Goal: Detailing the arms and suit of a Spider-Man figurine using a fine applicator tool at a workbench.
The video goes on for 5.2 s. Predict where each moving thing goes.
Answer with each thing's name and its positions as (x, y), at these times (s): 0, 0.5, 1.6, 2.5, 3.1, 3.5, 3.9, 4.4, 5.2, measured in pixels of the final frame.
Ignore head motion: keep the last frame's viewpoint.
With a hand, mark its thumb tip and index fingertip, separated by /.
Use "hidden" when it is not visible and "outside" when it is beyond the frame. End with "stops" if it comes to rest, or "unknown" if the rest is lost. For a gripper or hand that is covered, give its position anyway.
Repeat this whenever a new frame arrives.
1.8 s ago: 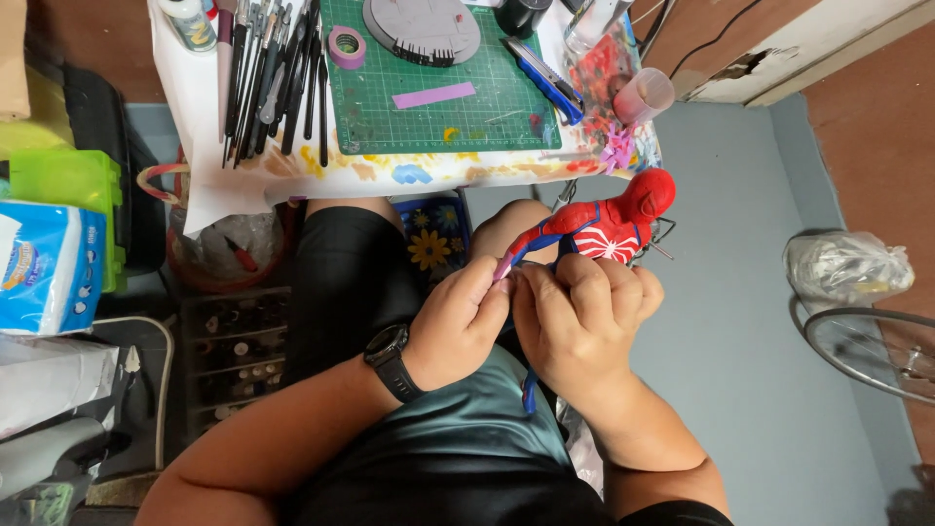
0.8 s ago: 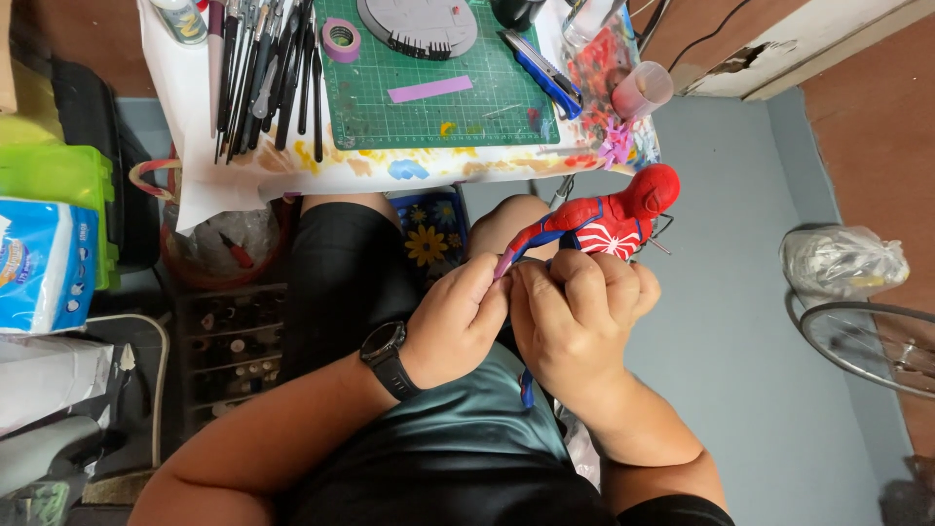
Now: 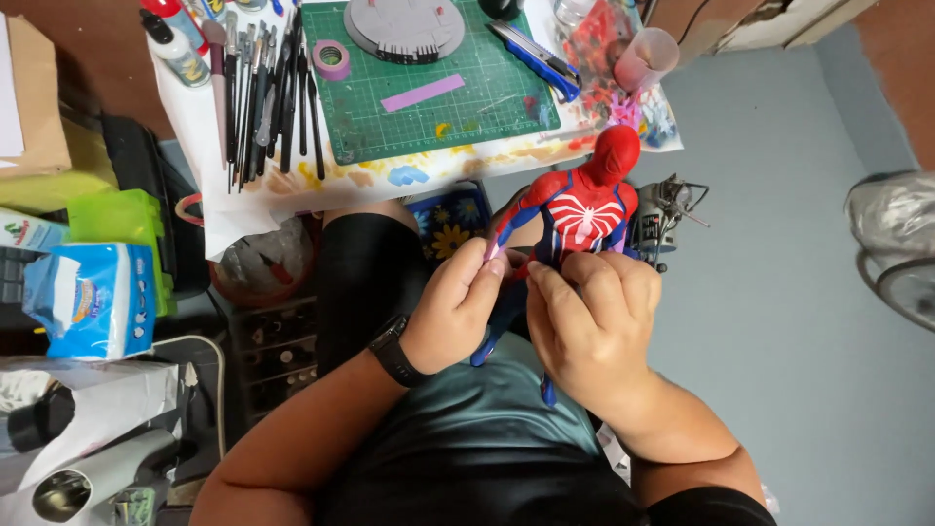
large red and blue Spider-Man figurine: (570, 248) (543, 263) (584, 257) (554, 239) (559, 244) (562, 272) (558, 275) (562, 267) (553, 246)
left hand: (499, 259)/(510, 275) (492, 249)/(508, 263) (512, 243)/(525, 243) (494, 232)/(507, 235) (508, 250)/(518, 247) (501, 244)/(503, 242) (494, 237)/(492, 243) stops
right hand: (536, 270)/(538, 268) (621, 316)/(636, 279) (572, 250)/(557, 241) (621, 216)/(559, 207) (570, 303)/(561, 269) (553, 322)/(557, 278) (544, 322)/(550, 279) (548, 318)/(551, 278) (551, 308)/(544, 277)

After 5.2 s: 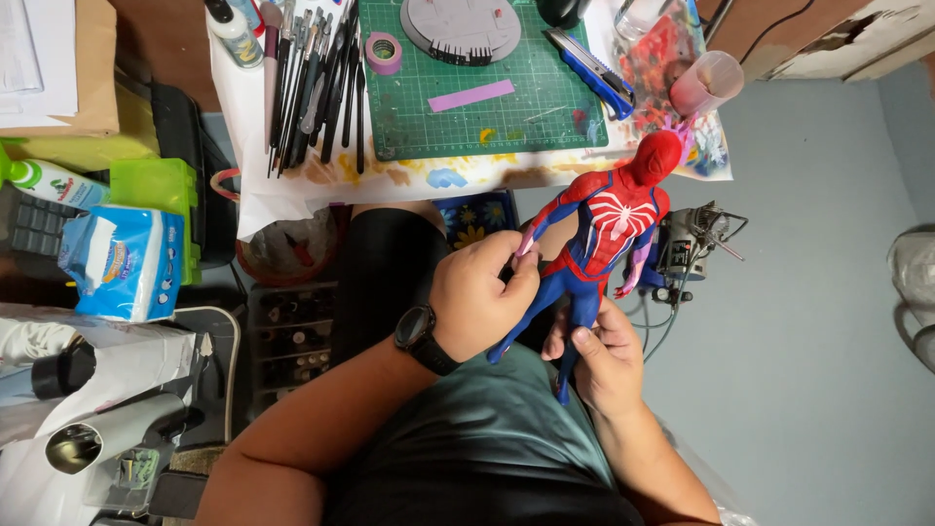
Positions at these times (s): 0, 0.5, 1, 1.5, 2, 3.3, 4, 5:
large red and blue Spider-Man figurine: (587, 269) (589, 271) (587, 272) (603, 290) (597, 266) (587, 247) (599, 243) (599, 242)
left hand: (528, 253)/(526, 254) (514, 245)/(529, 235) (529, 282)/(543, 262) (554, 254)/(629, 259) (544, 273)/(551, 245) (539, 255)/(538, 263) (539, 256)/(533, 247) (536, 256)/(534, 244)
right hand: (576, 332)/(572, 298) (589, 329)/(581, 298) (658, 331)/(631, 293) (685, 348)/(659, 291) (697, 319)/(699, 251) (549, 262)/(559, 247) (559, 268)/(560, 246) (557, 263)/(557, 242)

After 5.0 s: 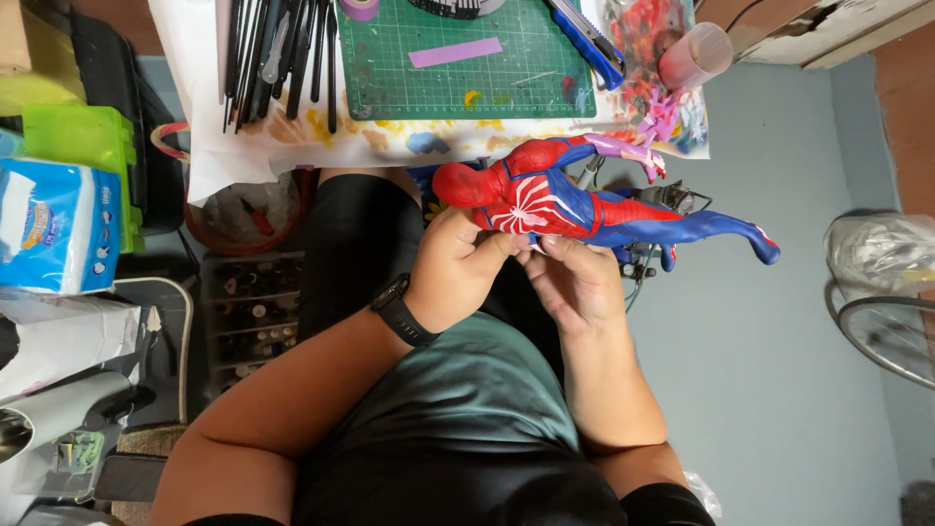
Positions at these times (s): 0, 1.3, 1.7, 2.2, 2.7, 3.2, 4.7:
large red and blue Spider-Man figurine: (590, 216) (590, 219) (590, 231) (590, 252) (591, 259) (586, 263) (594, 254)
left hand: (527, 230)/(524, 216) (525, 228)/(523, 217) (534, 232)/(530, 226) (564, 230)/(560, 202) (563, 240)/(558, 203) (556, 243)/(552, 203) (545, 250)/(542, 227)
right hand: (544, 237)/(545, 215) (534, 237)/(537, 218) (555, 247)/(555, 223) (545, 274)/(554, 259) (539, 262)/(551, 241) (563, 284)/(581, 248) (540, 272)/(558, 241)

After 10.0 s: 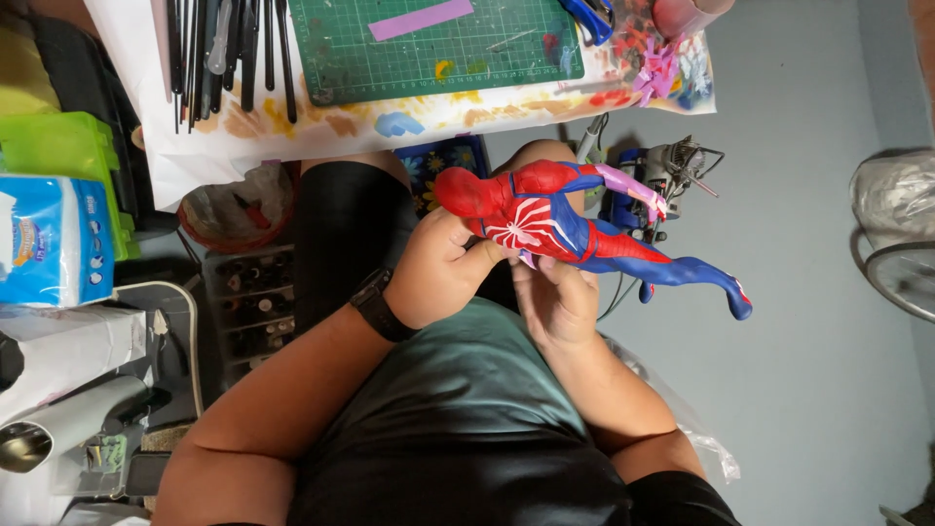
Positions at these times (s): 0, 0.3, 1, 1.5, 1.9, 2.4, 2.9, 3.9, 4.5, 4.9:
large red and blue Spider-Man figurine: (584, 241) (584, 242) (577, 218) (578, 220) (572, 212) (583, 242) (576, 241) (562, 213) (563, 206) (569, 200)
left hand: (518, 239)/(517, 224) (523, 234)/(521, 225) (515, 228)/(506, 218) (515, 231)/(507, 224) (506, 223)/(506, 222) (524, 235)/(512, 217) (544, 230)/(534, 197) (520, 232)/(527, 230) (521, 229)/(527, 227) (515, 229)/(519, 225)
right hand: (538, 257)/(549, 230) (524, 250)/(535, 227) (525, 255)/(539, 221) (528, 264)/(541, 229) (528, 266)/(544, 242) (524, 250)/(535, 229) (540, 244)/(550, 220) (516, 273)/(530, 252) (514, 279)/(530, 270) (531, 273)/(544, 247)

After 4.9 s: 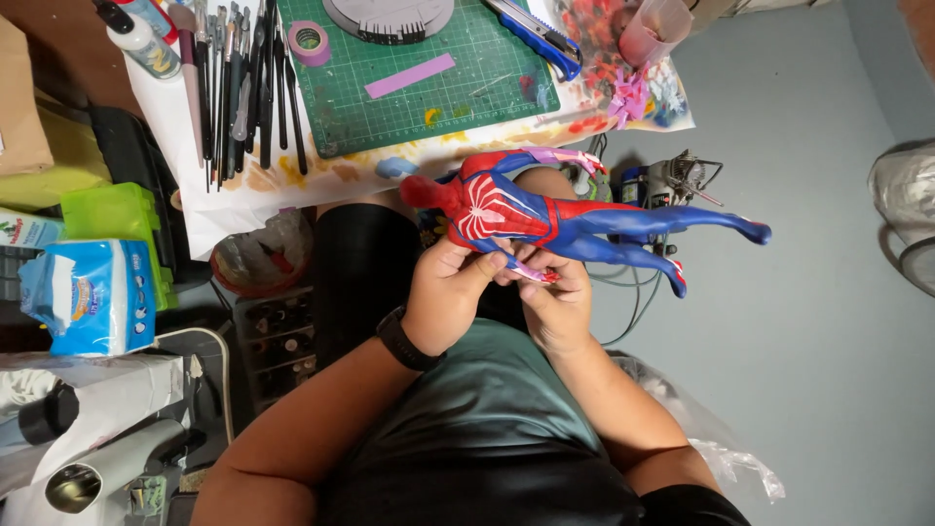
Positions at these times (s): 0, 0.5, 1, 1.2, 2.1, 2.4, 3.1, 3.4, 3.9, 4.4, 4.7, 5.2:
large red and blue Spider-Man figurine: (549, 219) (543, 229) (483, 265) (484, 281) (500, 274) (490, 271) stops
left hand: (504, 250)/(508, 246) (491, 247)/(487, 236) (418, 218)/(437, 221) (485, 237)/(490, 212) (495, 253)/(481, 238) (398, 260)/(408, 245) (344, 300)/(356, 287) (337, 299)/(352, 292) (338, 304)/(350, 295) (337, 310)/(349, 300) stops
right hand: (521, 289)/(532, 264) (518, 288)/(521, 254) (586, 271)/(584, 264) (584, 258)/(583, 253) (553, 158)/(547, 151) (457, 57)/(455, 53) (451, 53)/(453, 53) (455, 52)/(462, 52) (456, 54)/(461, 57) (451, 54)/(454, 52) (461, 52)/(467, 46) (456, 50)/(460, 51)

